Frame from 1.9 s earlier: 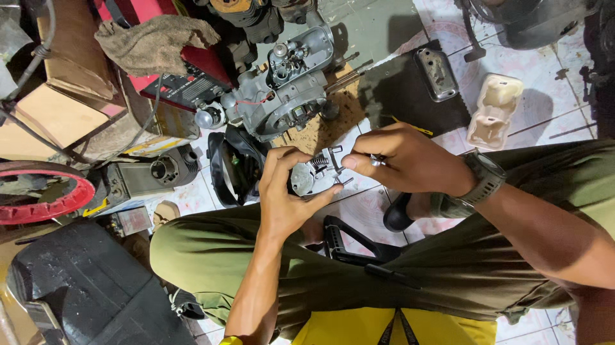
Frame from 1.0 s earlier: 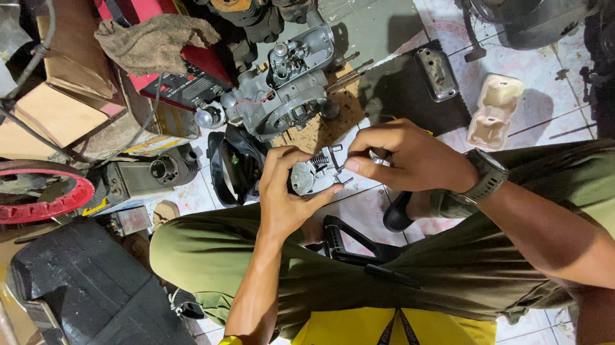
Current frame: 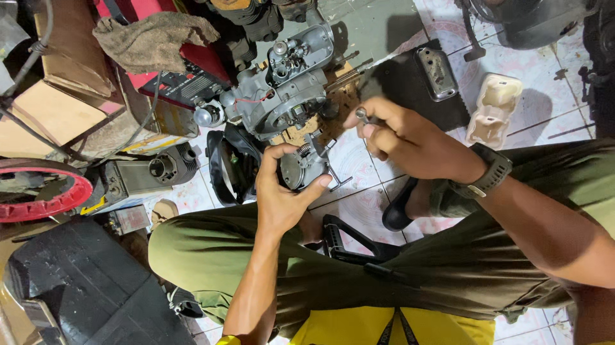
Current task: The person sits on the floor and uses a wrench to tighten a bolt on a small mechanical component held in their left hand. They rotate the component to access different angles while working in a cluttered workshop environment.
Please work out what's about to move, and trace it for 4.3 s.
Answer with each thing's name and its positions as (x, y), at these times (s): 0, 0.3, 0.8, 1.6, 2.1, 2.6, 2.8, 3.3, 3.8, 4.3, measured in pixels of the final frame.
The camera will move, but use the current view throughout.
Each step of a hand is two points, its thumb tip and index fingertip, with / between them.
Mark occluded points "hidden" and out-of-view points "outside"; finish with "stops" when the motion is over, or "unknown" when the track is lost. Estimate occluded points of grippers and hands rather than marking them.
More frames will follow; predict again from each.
small gray metal mechanism with round disc and spring: (305, 167) (305, 167) (307, 166) (308, 167) (308, 166) (307, 165) (302, 162) (320, 171) (319, 179) (292, 164)
silver wrench: (357, 122) (358, 126) (364, 141) (365, 143) (363, 142) (363, 143) (361, 138) (369, 133) (363, 136) (355, 140)
left hand: (327, 178)/(293, 152) (326, 178)/(295, 150) (327, 179)/(298, 151) (330, 181)/(300, 151) (329, 176)/(298, 150) (329, 174)/(297, 150) (324, 172)/(292, 148) (337, 183)/(311, 154) (341, 192)/(314, 162) (314, 167)/(279, 148)
right hand: (376, 129)/(360, 132) (366, 129)/(344, 119) (361, 141)/(335, 131) (356, 141)/(336, 129) (361, 140)/(336, 123) (353, 142)/(332, 123) (360, 140)/(346, 130) (368, 136)/(361, 101) (365, 122)/(350, 113) (358, 144)/(358, 141)

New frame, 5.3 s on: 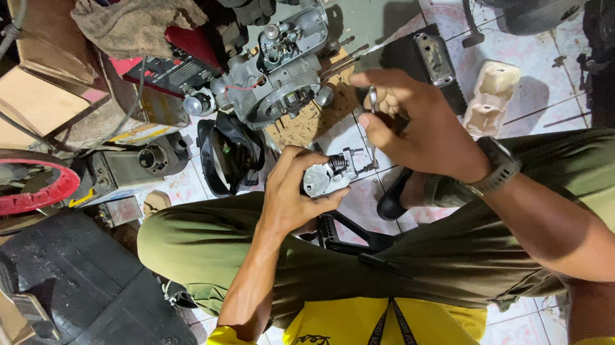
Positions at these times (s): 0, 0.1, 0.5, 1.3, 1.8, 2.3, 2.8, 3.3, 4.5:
small gray metal mechanism with round disc and spring: (328, 175) (325, 176) (287, 158) (310, 160) (328, 177) (293, 162) (287, 156) (328, 171) (289, 155)
silver wrench: (373, 129) (369, 129) (352, 117) (366, 128) (368, 129) (352, 115) (353, 129) (384, 136) (351, 120)
left hand: (345, 189)/(324, 159) (345, 189)/(322, 158) (311, 165)/(273, 140) (328, 171)/(300, 146) (345, 187)/(322, 159) (318, 166)/(276, 148) (312, 159)/(273, 143) (346, 180)/(320, 156) (313, 156)/(274, 142)
right hand: (366, 117)/(357, 77) (362, 110)/(354, 90) (355, 107)/(351, 117) (362, 122)/(353, 111) (359, 104)/(362, 97) (356, 94)/(369, 112) (356, 121)/(392, 145) (363, 126)/(393, 102) (359, 124)/(353, 113)

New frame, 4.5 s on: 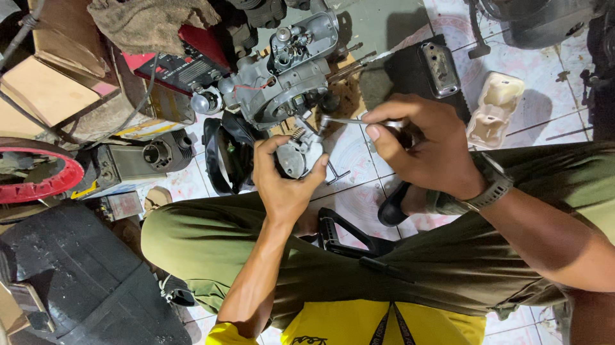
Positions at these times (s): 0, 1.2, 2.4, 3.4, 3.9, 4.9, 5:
small gray metal mechanism with round disc and spring: (299, 154) (288, 149) (301, 154) (304, 156) (312, 158) stops
silver wrench: (363, 123) (353, 111) (383, 82) (376, 137) (368, 149) (388, 111) (403, 115)
left hand: (322, 157)/(285, 141) (310, 152)/(270, 139) (322, 161)/(289, 140) (322, 164)/(295, 141) (321, 167)/(306, 147) (339, 177)/(311, 147) (337, 175)/(307, 144)
right hand: (371, 126)/(366, 115) (368, 108)/(366, 104) (388, 98)/(400, 95) (372, 142)/(373, 127) (362, 150)/(351, 143) (381, 108)/(375, 110) (395, 117)/(378, 116)

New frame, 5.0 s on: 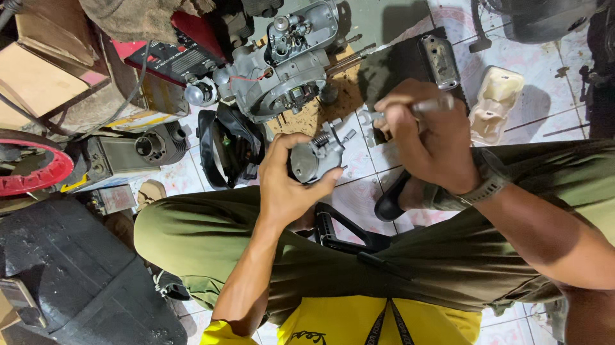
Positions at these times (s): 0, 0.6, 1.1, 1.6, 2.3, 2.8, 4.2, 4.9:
silver wrench: (408, 110) (367, 152) (375, 148) (405, 103) (366, 151) (384, 119) (381, 119) (369, 148)
left hand: (338, 171)/(307, 138) (312, 160)/(309, 144) (332, 169)/(303, 136) (336, 169)/(304, 137) (317, 161)/(318, 145) (339, 173)/(313, 140) (337, 172)/(315, 139) (313, 159)/(305, 139)
right hand: (400, 112)/(382, 111) (363, 159)/(347, 146) (361, 153)/(355, 141) (404, 99)/(381, 102) (361, 155)/(347, 146) (375, 119)/(365, 129) (372, 115)/(365, 125) (363, 161)/(350, 143)

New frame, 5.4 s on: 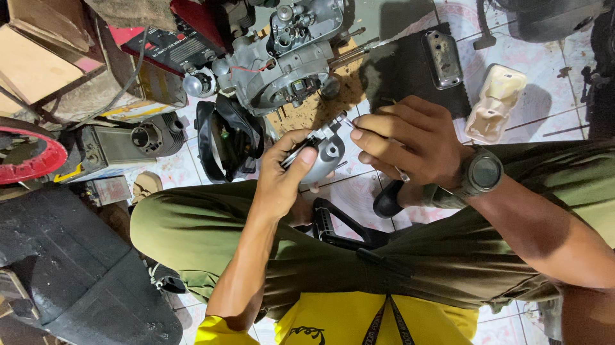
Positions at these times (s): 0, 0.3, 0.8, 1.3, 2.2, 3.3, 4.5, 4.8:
small gray metal mechanism with round disc and spring: (317, 153) (320, 155) (317, 149) (306, 142) (291, 142) (289, 136) (276, 137) (276, 138)
silver wrench: (373, 148) (371, 144) (387, 126) (414, 93) (363, 164) (381, 119) (340, 178) (359, 162)
left hand: (308, 149)/(314, 138) (300, 147)/(323, 145) (340, 165)/(311, 131) (331, 161)/(280, 116) (287, 142)/(280, 122) (290, 143)/(268, 111) (272, 137)/(252, 119) (279, 141)/(251, 118)
right hand: (363, 157)/(352, 140) (363, 153)/(350, 138) (374, 123)/(360, 123) (403, 96)/(393, 86) (353, 169)/(345, 157) (369, 126)/(353, 131) (335, 176)/(327, 167) (345, 167)/(333, 155)

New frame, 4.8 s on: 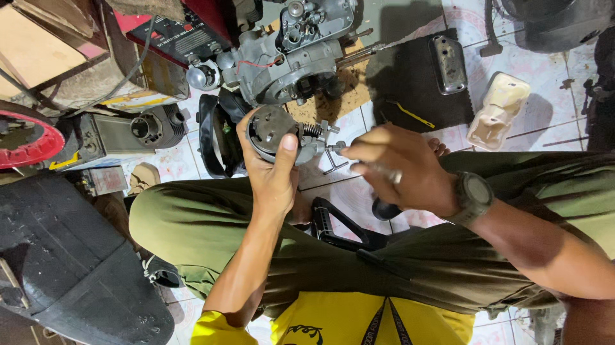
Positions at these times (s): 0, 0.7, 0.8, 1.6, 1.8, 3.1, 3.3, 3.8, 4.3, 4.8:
silver wrench: (370, 164) (373, 186) (361, 189) (371, 148) (371, 130) (371, 131) (395, 127) (356, 188) (375, 138) (383, 173)
left hand: (288, 139)/(261, 115) (280, 137)/(251, 112) (279, 138)/(250, 113) (282, 142)/(252, 113) (287, 145)/(258, 114) (295, 144)/(263, 107) (292, 142)/(256, 101) (289, 138)/(255, 101) (297, 142)/(262, 100) (286, 138)/(253, 100)
right hand: (356, 169)/(344, 156) (359, 186)/(351, 173) (346, 190)/(343, 179) (361, 153)/(344, 152) (371, 124)/(353, 147) (369, 128)/(349, 147) (384, 130)/(365, 128) (348, 191)/(340, 177) (367, 137)/(351, 143) (368, 177)/(355, 161)

